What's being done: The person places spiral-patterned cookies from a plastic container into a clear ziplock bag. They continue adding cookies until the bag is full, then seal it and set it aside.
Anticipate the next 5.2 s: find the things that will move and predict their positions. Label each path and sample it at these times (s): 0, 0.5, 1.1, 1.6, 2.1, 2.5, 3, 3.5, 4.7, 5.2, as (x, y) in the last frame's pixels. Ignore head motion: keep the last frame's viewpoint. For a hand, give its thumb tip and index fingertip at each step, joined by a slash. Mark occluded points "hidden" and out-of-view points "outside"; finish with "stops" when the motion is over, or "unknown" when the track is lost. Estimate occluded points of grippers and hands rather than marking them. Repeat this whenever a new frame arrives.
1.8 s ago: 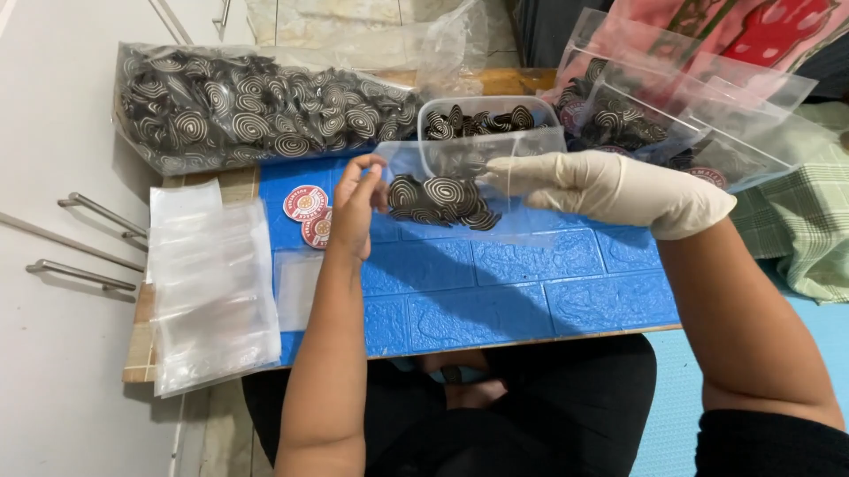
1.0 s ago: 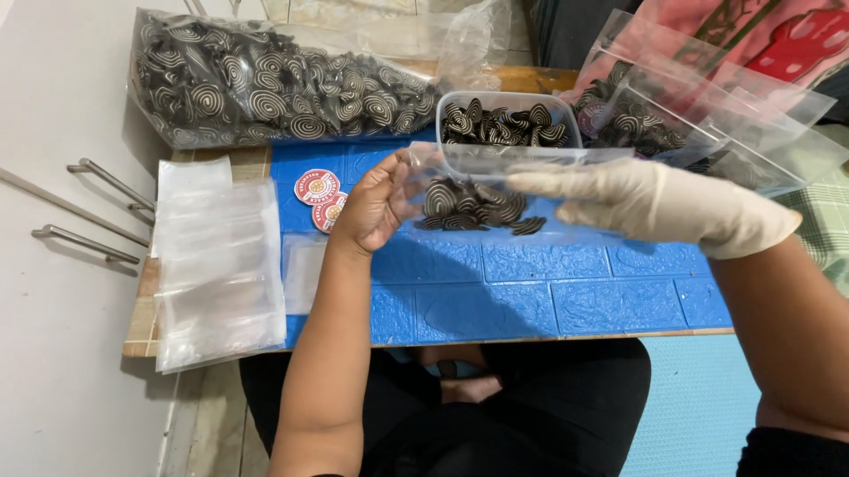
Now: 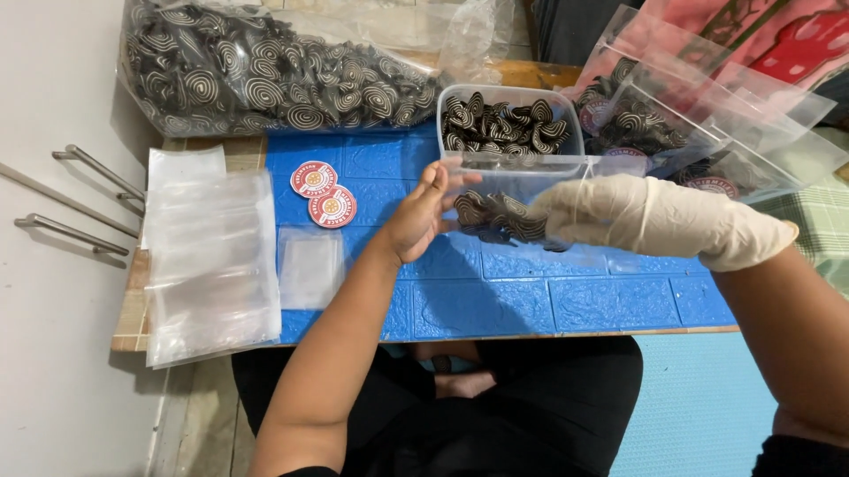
clear ziplock bag with cookies: (537, 209) (543, 218) (543, 237) (545, 236) (551, 230) (561, 235) (554, 223) (556, 227) (554, 225) (530, 211)
left hand: (445, 169)/(463, 166) (456, 181)/(456, 141) (464, 178)/(458, 189) (471, 181)/(459, 184) (461, 183)/(453, 188) (464, 191)/(455, 191) (451, 171)/(449, 190) (461, 181)/(457, 189) (454, 176)/(458, 188) (428, 165)/(436, 182)
right hand: (560, 236)/(525, 211) (545, 250)/(502, 205) (533, 260)/(489, 196) (534, 258)/(486, 180) (580, 259)/(538, 245) (572, 271)/(533, 214) (556, 253)/(526, 215) (560, 250)/(522, 175) (560, 256)/(519, 204) (543, 238)/(497, 187)

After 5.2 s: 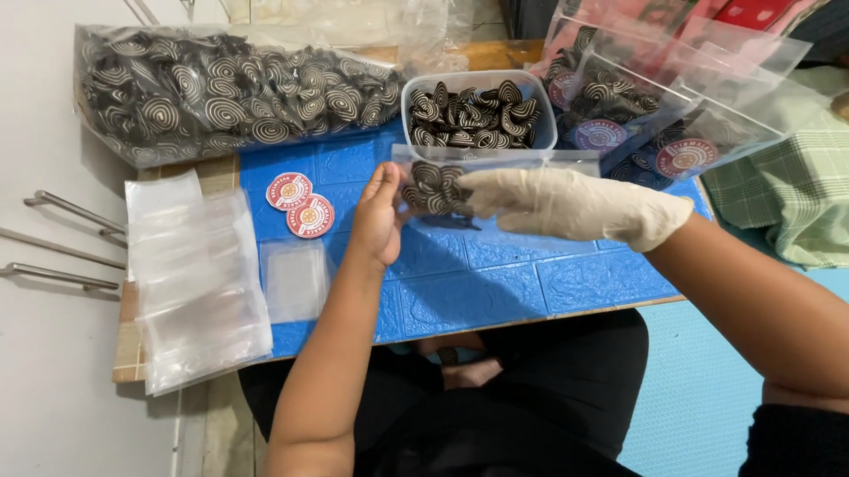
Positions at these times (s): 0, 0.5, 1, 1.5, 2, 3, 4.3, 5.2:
clear ziplock bag with cookies: (495, 199) (472, 201) (470, 197) (483, 201) (489, 209) (490, 214) (495, 208) (477, 169)
left hand: (389, 164)/(400, 180) (377, 187)/(378, 189) (386, 185)/(401, 183) (423, 212)/(411, 178) (429, 223)/(418, 188) (433, 233)/(418, 190) (440, 234)/(429, 195) (380, 175)/(385, 186)
right hand: (505, 227)/(453, 179) (465, 219)/(408, 182) (480, 214)/(418, 189) (492, 219)/(431, 191) (508, 231)/(452, 197) (537, 243)/(481, 208) (530, 233)/(461, 196) (487, 195)/(435, 166)

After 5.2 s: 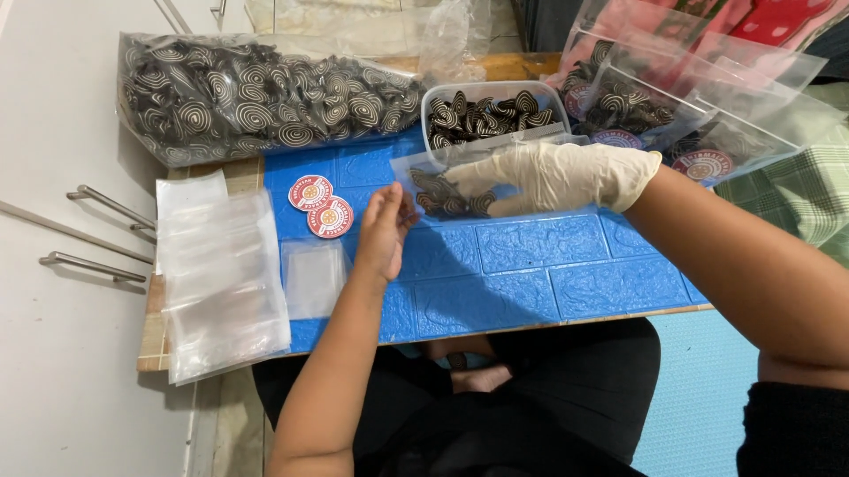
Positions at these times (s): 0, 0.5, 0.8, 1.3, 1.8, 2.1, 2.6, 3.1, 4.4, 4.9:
clear ziplock bag with cookies: (488, 179) (478, 211) (470, 201) (469, 195) (469, 205) (459, 176) (472, 178) (474, 158) (406, 140) (420, 143)
left hand: (394, 183)/(398, 193) (391, 184)/(417, 187) (383, 183)/(401, 183) (376, 180)/(391, 183) (399, 185)/(398, 200) (393, 180)/(393, 180) (472, 233)/(401, 160) (454, 215)/(403, 160) (418, 198)/(355, 151) (421, 199)/(359, 155)
right hand: (498, 204)/(448, 176) (476, 238)/(412, 190) (456, 231)/(400, 192) (461, 215)/(413, 193) (434, 196)/(409, 196) (396, 181)/(375, 187) (454, 199)/(411, 179) (501, 176)/(448, 143) (543, 100)/(537, 88) (555, 108)/(533, 103)

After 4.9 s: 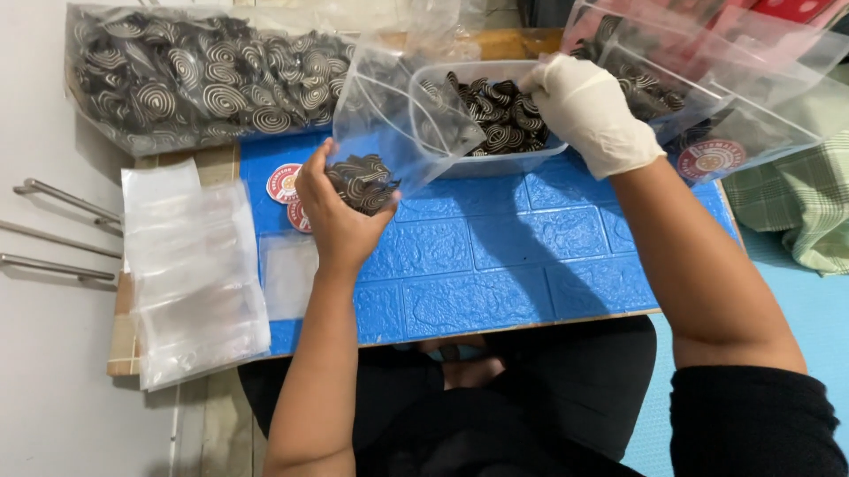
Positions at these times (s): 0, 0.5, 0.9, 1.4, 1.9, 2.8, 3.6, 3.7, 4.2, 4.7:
clear ziplock bag with cookies: (394, 133) (415, 145) (418, 150) (425, 160) (376, 136) (405, 144) (418, 150) (422, 150) (427, 158) (454, 193)
handful of spiral cookies: hidden (524, 113) (484, 104) (455, 169) hidden hidden hidden hidden hidden hidden
handful of spiral cookies: hidden hidden hidden hidden hidden (512, 122) (443, 97) (443, 101) hidden hidden
left hand: (397, 193)/(327, 146) (404, 205)/(344, 151) (406, 207)/(349, 153) (411, 209)/(351, 155) (403, 208)/(329, 152) (405, 210)/(336, 155) (420, 215)/(354, 159) (421, 216)/(356, 159) (420, 216)/(355, 158) (426, 228)/(387, 168)
right hand: (542, 93)/(519, 88) (531, 122)/(517, 105) (496, 118)/(483, 90) (468, 169)/(443, 152) (497, 99)/(487, 80) (511, 133)/(500, 110) (450, 116)/(427, 92) (449, 112)/(430, 100) (469, 118)/(466, 128) (478, 226)/(437, 231)

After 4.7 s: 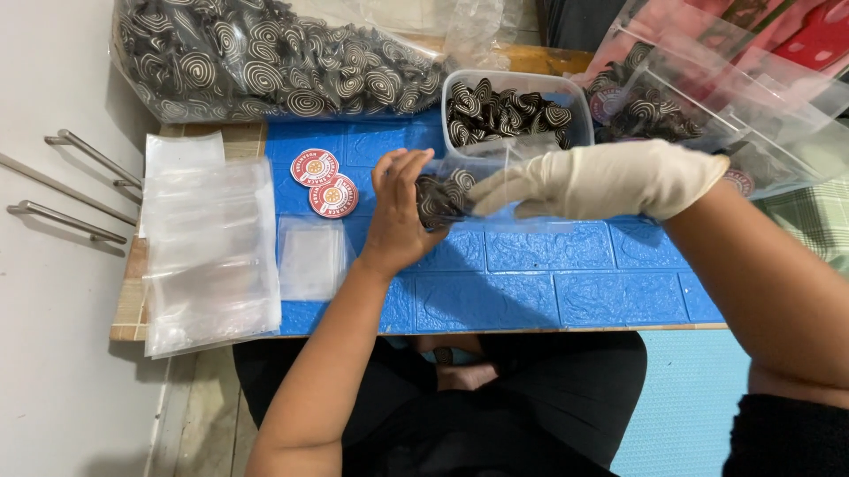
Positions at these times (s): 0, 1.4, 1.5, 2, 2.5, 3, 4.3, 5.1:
clear ziplock bag with cookies: (494, 186) (490, 182) (490, 180) (493, 172) (420, 118) (416, 114) (440, 134) (454, 138)
handful of spiral cookies: hidden hidden hidden hidden hidden hidden (541, 67) (531, 90)
left hand: (458, 218)/(431, 155) (461, 234)/(433, 158) (461, 233)/(432, 157) (458, 229)/(432, 157) (423, 181)/(349, 120) (419, 179)/(346, 118) (436, 186)/(374, 129) (439, 187)/(377, 134)
right hand: (516, 218)/(476, 219) (472, 202)/(463, 193) (499, 201)/(470, 179) (520, 188)/(477, 169) (543, 111)/(532, 96) (469, 101)/(491, 65) (546, 62)/(529, 49) (527, 86)/(528, 89)

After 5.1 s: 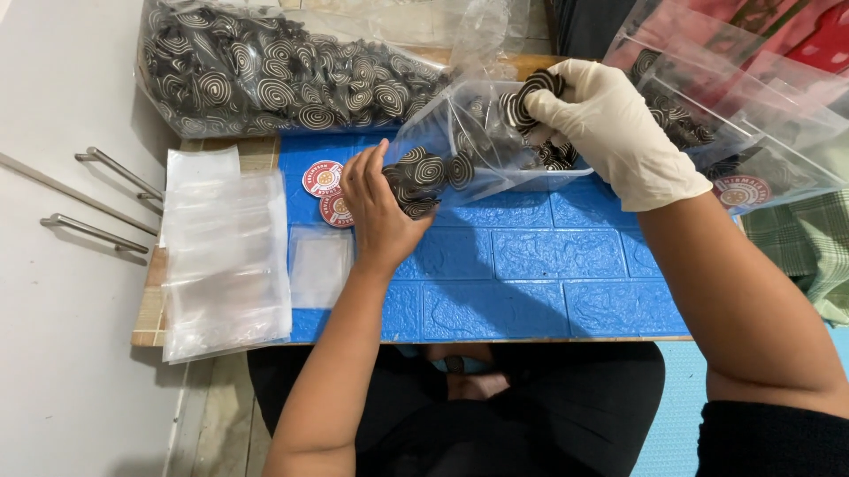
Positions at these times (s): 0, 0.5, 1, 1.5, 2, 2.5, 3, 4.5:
clear ziplock bag with cookies: (458, 148) (465, 152) (486, 186) (494, 201) (497, 215) (503, 219) (499, 203) (434, 142)
handful of spiral cookies: (531, 102) (502, 141) (484, 201) hidden hidden hidden hidden hidden
left hand: (445, 196)/(382, 147) (447, 197)/(388, 147) (464, 231)/(423, 155) (467, 245)/(435, 157) (464, 248)/(442, 160) (463, 254)/(448, 165) (460, 243)/(437, 156) (434, 196)/(362, 134)
right hand: (526, 98)/(528, 100) (506, 151)/(507, 124) (537, 204)/(496, 193) (516, 237)/(474, 219) (512, 245)/(461, 228) (525, 248)/(467, 243) (523, 230)/(471, 214) (538, 111)/(538, 119)

